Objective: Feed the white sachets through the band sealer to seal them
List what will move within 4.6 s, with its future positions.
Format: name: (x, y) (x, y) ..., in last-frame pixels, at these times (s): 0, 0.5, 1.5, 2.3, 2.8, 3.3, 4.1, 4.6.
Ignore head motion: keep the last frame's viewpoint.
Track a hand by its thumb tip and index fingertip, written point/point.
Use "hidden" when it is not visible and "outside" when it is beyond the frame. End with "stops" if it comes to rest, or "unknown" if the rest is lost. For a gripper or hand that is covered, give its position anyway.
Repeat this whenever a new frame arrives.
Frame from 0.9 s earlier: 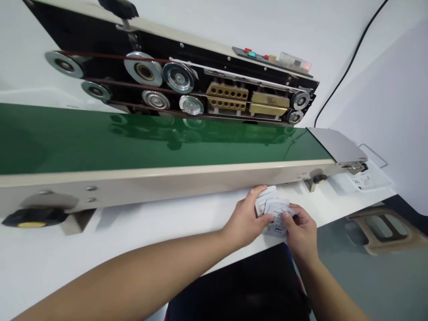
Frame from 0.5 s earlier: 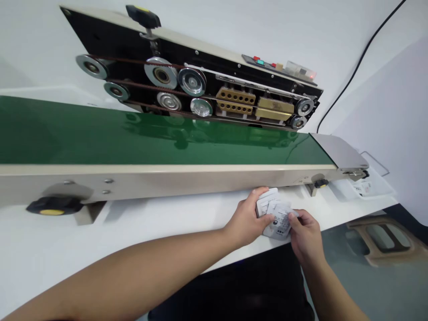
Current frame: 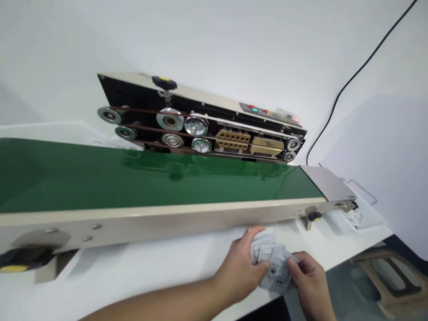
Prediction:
white sachet: (280, 272) (288, 224) (298, 158) (281, 155) stops
white sachet: hidden hidden hidden hidden hidden (282, 262) (304, 159) (295, 159)
left hand: (264, 263)/(264, 230) (261, 269)/(269, 235) (262, 271)/(269, 235) (266, 271)/(269, 235) (268, 262)/(268, 230) (266, 256)/(267, 229) (263, 262)/(266, 233) (265, 263)/(266, 232)

